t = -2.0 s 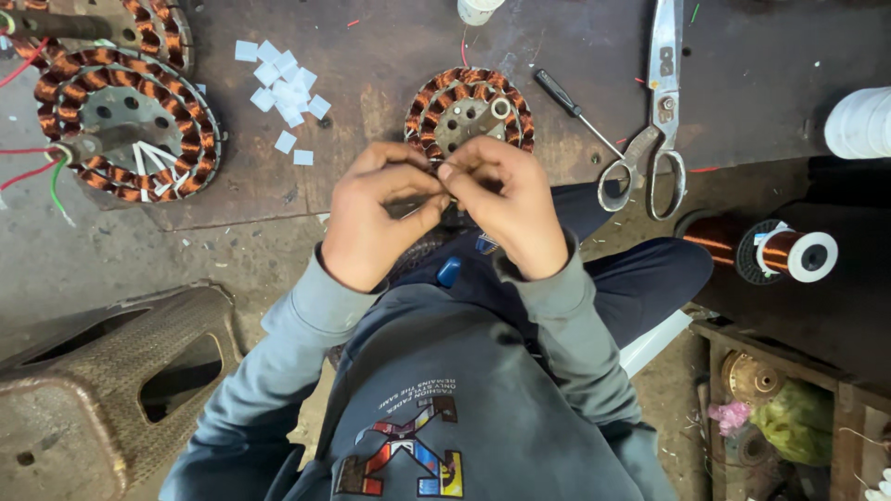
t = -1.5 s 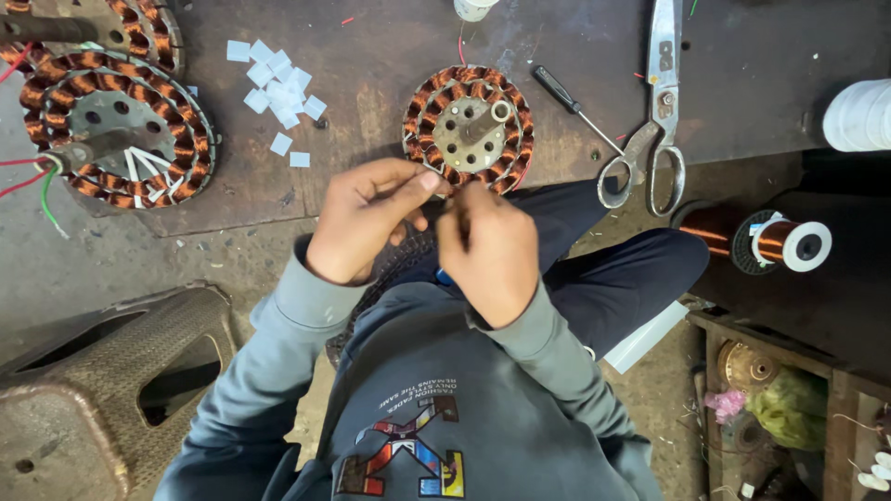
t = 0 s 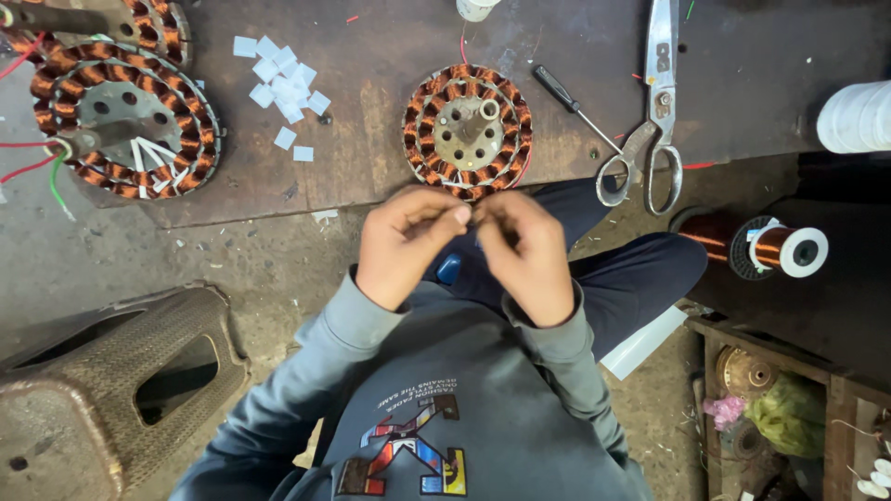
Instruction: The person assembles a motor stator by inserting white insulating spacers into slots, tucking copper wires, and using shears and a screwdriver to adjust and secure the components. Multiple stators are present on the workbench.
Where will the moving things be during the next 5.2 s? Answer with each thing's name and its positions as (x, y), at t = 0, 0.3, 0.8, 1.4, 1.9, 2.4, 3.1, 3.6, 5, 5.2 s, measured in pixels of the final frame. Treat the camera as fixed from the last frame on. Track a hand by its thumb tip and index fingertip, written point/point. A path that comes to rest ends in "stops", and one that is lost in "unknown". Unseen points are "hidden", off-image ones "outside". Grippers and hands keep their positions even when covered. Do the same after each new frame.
left hand: (463, 217)/(465, 205) (467, 228)/(462, 213) (469, 233)/(468, 219) (468, 236)/(471, 223) (465, 236)/(472, 230) (458, 235)/(450, 216) (457, 236)/(456, 223) (473, 264)/(471, 243) (467, 185)/(487, 175) (460, 180)/(484, 168)
right hand: (482, 216)/(481, 213) (490, 205)/(485, 204) (485, 221)/(471, 225) (483, 225)/(475, 225) (482, 228)/(472, 231) (502, 214)/(492, 215) (494, 226)/(485, 224) (482, 209)/(472, 217) (500, 167)/(507, 164) (478, 185)/(485, 185)

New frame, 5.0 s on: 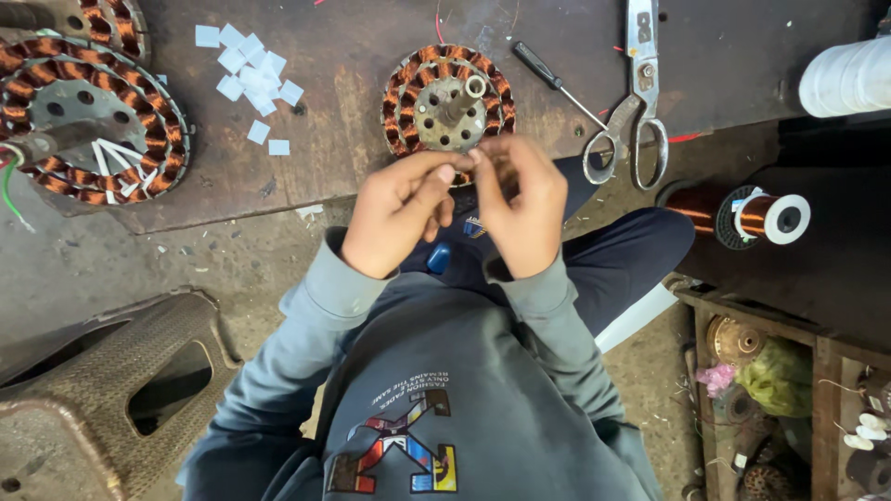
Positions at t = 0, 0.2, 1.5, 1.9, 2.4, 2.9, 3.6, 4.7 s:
large metal shears: (643, 79) (643, 79) (676, 94) (631, 164) (517, 280) (517, 267) (603, 214) (605, 92)
left hand: (446, 174)/(467, 163) (439, 170)/(463, 156) (428, 187)/(430, 176) (433, 186)/(433, 174) (434, 185)/(438, 171) (438, 196)/(440, 182) (438, 184)/(431, 181) (428, 200)/(424, 182)
right hand: (479, 154)/(486, 150) (457, 173)/(464, 174) (612, 160)/(661, 132) (581, 218)/(602, 227) (516, 348)/(532, 317) (509, 337)/(543, 302) (568, 249)/(581, 266) (498, 156)/(518, 129)

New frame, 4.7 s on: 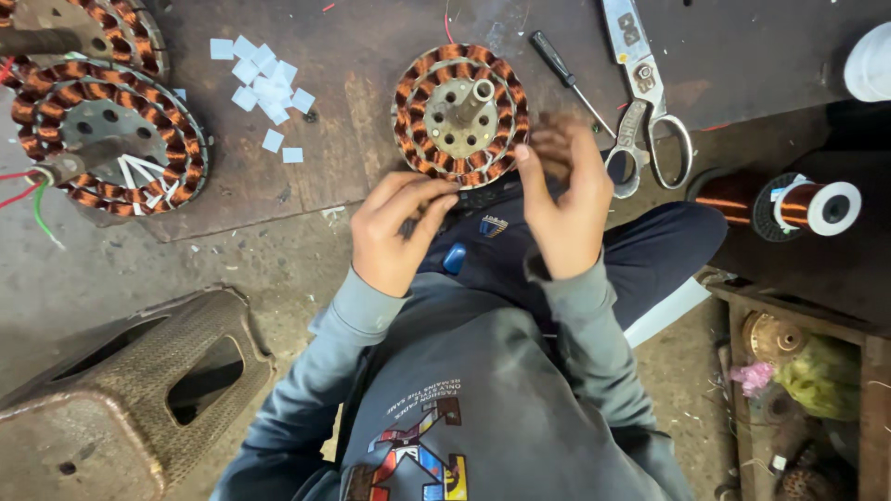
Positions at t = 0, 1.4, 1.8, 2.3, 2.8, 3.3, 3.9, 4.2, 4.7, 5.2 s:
left hand: (450, 197)/(447, 178) (456, 184)/(462, 159) (466, 192)/(469, 164) (464, 180)/(468, 157) (461, 197)/(468, 171) (459, 201)/(461, 173) (461, 196)/(464, 167) (461, 187)/(466, 157) (470, 183)/(471, 152) (439, 182)/(435, 154)
right hand: (521, 149)/(542, 120) (472, 194)/(480, 186) (493, 169)/(501, 158) (490, 169)/(490, 160) (500, 166)/(498, 163) (489, 174)/(493, 147) (499, 163)/(490, 147) (499, 156)/(489, 140) (503, 150)/(494, 141) (499, 190)/(495, 170)

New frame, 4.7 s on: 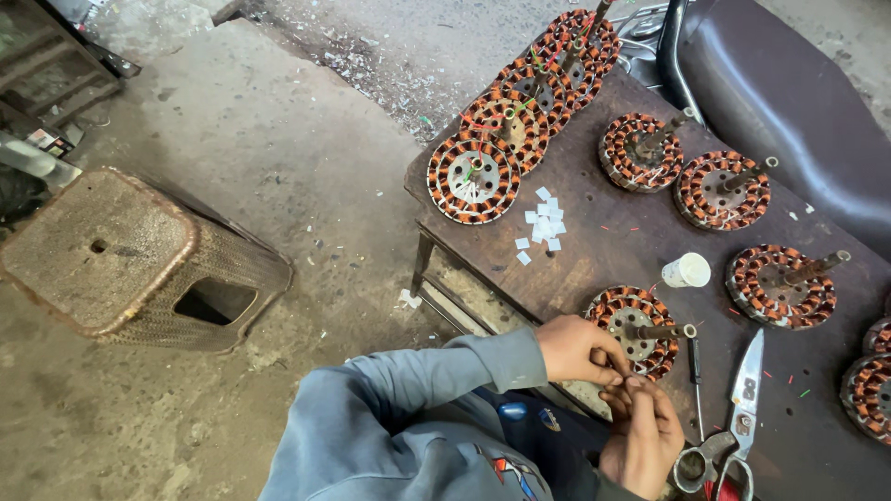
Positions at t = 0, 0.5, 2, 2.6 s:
left hand: (611, 386)/(621, 372) (609, 368)/(613, 353) (618, 381)/(630, 371) (602, 358)/(606, 355)
right hand: (639, 389)/(636, 379) (632, 405)/(632, 393) (688, 413)/(692, 396) (744, 389)/(749, 380)

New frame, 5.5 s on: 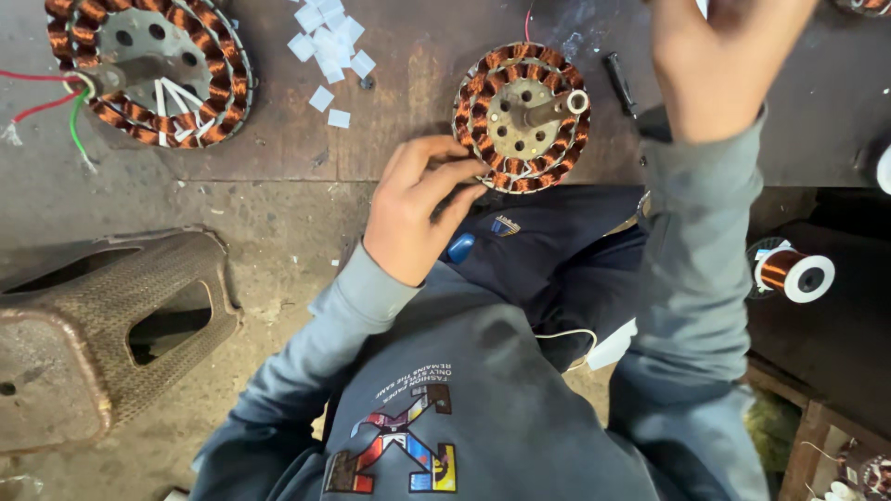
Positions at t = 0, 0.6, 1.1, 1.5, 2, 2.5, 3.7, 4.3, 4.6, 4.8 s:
small white insulating sleeve: hidden (657, 102) (630, 139) (607, 121) (610, 128) (629, 121) (619, 133) (594, 129) (582, 131) (575, 135)
left hand: (474, 190)/(473, 165) (467, 177)/(470, 163) (504, 131)/(497, 107) (514, 128)/(515, 99) (508, 120)/(517, 86) (545, 139)/(550, 116) (546, 142)/(547, 121) (547, 135)/(542, 117) (540, 147)/(543, 112) (538, 148)/(548, 99)
right hand: outside (649, 112)/(687, 71) (608, 155)/(637, 146) (591, 136)/(633, 111) (594, 148)/(637, 113) (624, 137)/(638, 116) (622, 140)/(633, 129) (588, 145)/(603, 127) (572, 149)/(584, 131) (562, 152)/(573, 140)

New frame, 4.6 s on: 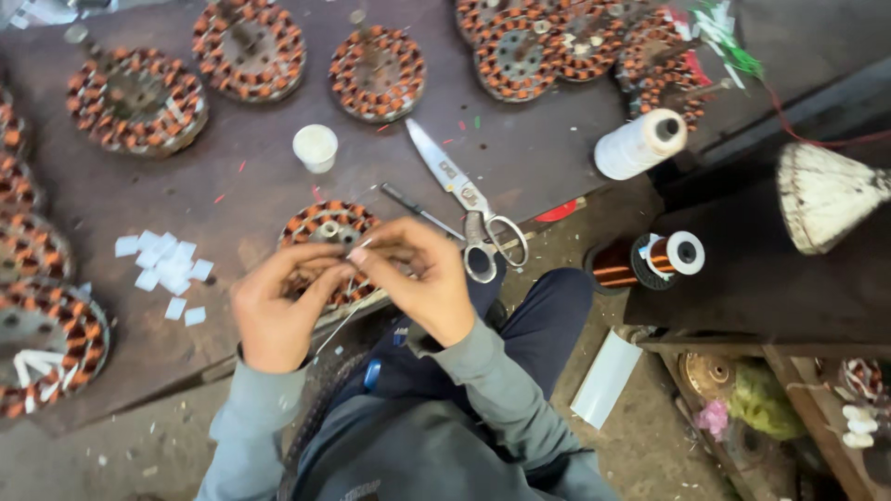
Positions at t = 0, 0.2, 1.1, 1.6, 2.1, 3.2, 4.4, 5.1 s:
black-handled screwdriver: (422, 213) (422, 213) (422, 213) (422, 213) (420, 198) (458, 279) (426, 327) (407, 335)
left hand: (344, 268)/(334, 247) (347, 268)/(334, 238) (336, 274)/(334, 255) (343, 288)/(337, 259) (345, 277)/(341, 259) (290, 283)/(262, 267) (304, 280)/(276, 264) (304, 279)/(276, 262)
right hand: (362, 260)/(364, 245) (356, 264)/(361, 254) (354, 266)/(361, 252) (361, 266)/(376, 258) (422, 217)/(432, 214) (416, 276)/(437, 258) (371, 313)/(399, 312) (349, 305)/(368, 304)

